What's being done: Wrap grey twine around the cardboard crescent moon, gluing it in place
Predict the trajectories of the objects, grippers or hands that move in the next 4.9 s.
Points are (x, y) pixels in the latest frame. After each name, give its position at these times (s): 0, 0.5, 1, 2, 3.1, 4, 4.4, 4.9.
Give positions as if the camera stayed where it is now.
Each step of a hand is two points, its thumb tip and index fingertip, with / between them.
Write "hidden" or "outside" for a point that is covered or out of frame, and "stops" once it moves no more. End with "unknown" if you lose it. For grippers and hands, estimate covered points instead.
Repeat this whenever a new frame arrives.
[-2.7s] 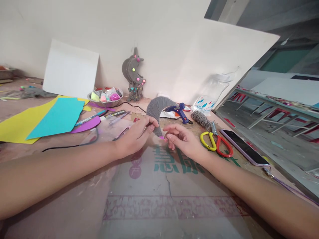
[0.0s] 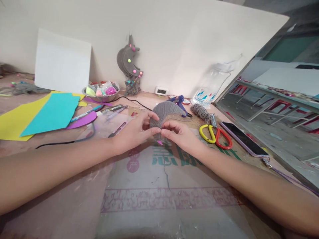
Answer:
twine-wrapped cardboard crescent moon: (163, 113) (165, 117) (175, 110) stops
left hand: (159, 128)/(159, 122) (162, 130)/(162, 111) (160, 128)/(159, 136) (160, 131)/(160, 134) (157, 126)/(158, 130) (156, 129)/(155, 134) (156, 125)/(155, 129) (157, 133)/(157, 136)
right hand: (161, 131)/(161, 131) (160, 132)/(164, 138) (168, 124)/(171, 130) stops

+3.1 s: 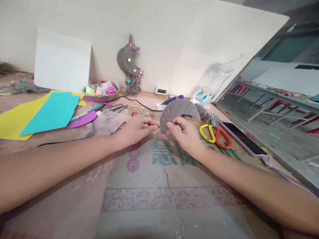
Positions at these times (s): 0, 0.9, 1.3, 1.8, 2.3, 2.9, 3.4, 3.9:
twine-wrapped cardboard crescent moon: (176, 109) (176, 109) (176, 109) (175, 109) (174, 108) (178, 126) (174, 117) (151, 104)
left hand: (157, 125)/(158, 130) (156, 129)/(155, 133) (157, 124)/(155, 128) (157, 132)/(157, 136) (152, 115)/(152, 120) (162, 139)/(155, 139) (160, 133)/(152, 136) (155, 119)/(152, 124)
right hand: (168, 123)/(172, 130) (168, 124)/(171, 130) (169, 123)/(172, 129) (168, 124)/(171, 130) (168, 124)/(171, 131) (168, 121)/(165, 122) (134, 127)/(123, 118) unknown

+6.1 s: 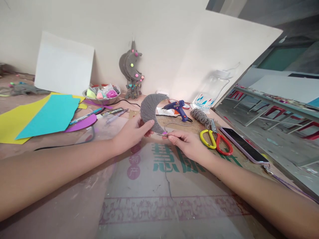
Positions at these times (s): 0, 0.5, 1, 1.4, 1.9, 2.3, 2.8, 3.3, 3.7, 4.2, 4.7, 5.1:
twine-wrapped cardboard crescent moon: (148, 110) (147, 109) (147, 110) (147, 109) (147, 109) (147, 109) (147, 104) (143, 101) (147, 102) (152, 106) (153, 107) (153, 110)
small pink thread snips: (165, 135) (165, 134) (164, 135) (166, 134) (167, 134) (166, 135) (160, 138) (148, 133) (137, 128) (121, 122) stops
left hand: (154, 121)/(152, 125) (154, 120)/(152, 125) (154, 120)/(152, 125) (154, 119)/(151, 126) (154, 119)/(152, 124) (154, 120)/(152, 126) (154, 120)/(150, 126) (152, 115)/(148, 122) (149, 114)/(146, 120) (154, 118)/(150, 126) stops
right hand: (168, 137)/(163, 139) (169, 136)/(164, 139) (168, 137)/(162, 138) (168, 136)/(163, 137) (168, 136)/(163, 138) (169, 136)/(163, 138) (168, 141)/(160, 138) (159, 154)/(151, 152) (159, 156)/(152, 156) (162, 157)/(162, 158) (165, 136)/(163, 127) (168, 133)/(166, 137)

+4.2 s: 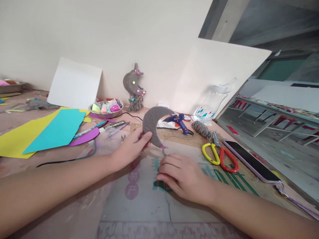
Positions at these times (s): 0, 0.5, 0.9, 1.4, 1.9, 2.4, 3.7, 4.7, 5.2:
twine-wrapped cardboard crescent moon: (151, 121) (152, 122) (153, 125) (153, 124) (152, 129) (149, 122) (149, 128) (145, 119) (145, 119)
left hand: (152, 133)/(149, 141) (154, 134)/(148, 143) (153, 135)/(150, 144) (151, 134)/(147, 143) (153, 134)/(149, 142) (152, 133)/(147, 140) (159, 138)/(151, 139) (151, 132)/(148, 141) (151, 132)/(148, 141)
right hand: (160, 175)/(161, 176) (164, 152)/(162, 142) (167, 148)/(166, 152) (164, 151)/(162, 144) (167, 148)/(166, 152) (166, 149)/(168, 154) (166, 150)/(166, 152) (184, 129)/(186, 128) (173, 126)/(177, 124)

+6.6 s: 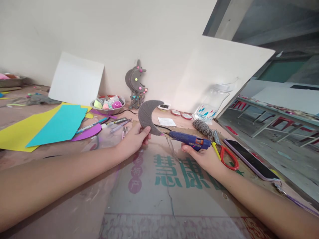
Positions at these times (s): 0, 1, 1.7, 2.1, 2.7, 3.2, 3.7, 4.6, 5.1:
twine-wrapped cardboard crescent moon: (146, 114) (146, 115) (146, 115) (146, 115) (146, 116) (147, 116) (148, 117) (149, 120) (152, 124)
blue hot glue gun: (192, 141) (191, 141) (190, 141) (190, 141) (192, 138) (184, 116) (179, 118) stops
left hand: (152, 126)/(149, 135) (151, 128)/(148, 134) (152, 127)/(149, 134) (153, 127)/(149, 135) (153, 127)/(148, 135) (153, 128)/(149, 135) (153, 128)/(148, 135) (155, 129)/(149, 136) (157, 134)/(151, 140)
right hand: (183, 144)/(185, 147) (182, 144)/(184, 145) (181, 144)/(183, 145) (182, 144)/(183, 145) (183, 141)/(183, 141) (180, 119)/(182, 119) (183, 126)/(187, 121) (170, 142)/(169, 139) (169, 142)/(170, 144)

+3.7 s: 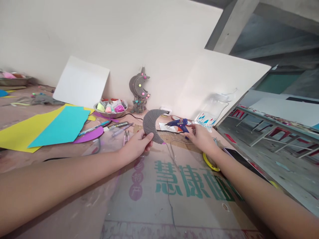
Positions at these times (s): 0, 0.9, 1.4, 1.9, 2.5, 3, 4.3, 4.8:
twine-wrapped cardboard crescent moon: (150, 123) (152, 125) (154, 130) (155, 131) (154, 127) (155, 126) (148, 130) (148, 129)
left hand: (155, 133)/(150, 140) (156, 135)/(151, 142) (158, 140)/(152, 146) (159, 141)/(152, 148) (152, 141)/(152, 143) (159, 146)/(156, 148) (160, 138)/(151, 152) (160, 139)/(151, 152)
right hand: (183, 132)/(187, 128) (171, 149)/(170, 146) (170, 149)/(170, 150) (171, 148)/(172, 150) (170, 150)/(167, 147) (172, 152)/(173, 155) (186, 135)/(185, 136) (179, 132)/(182, 128)

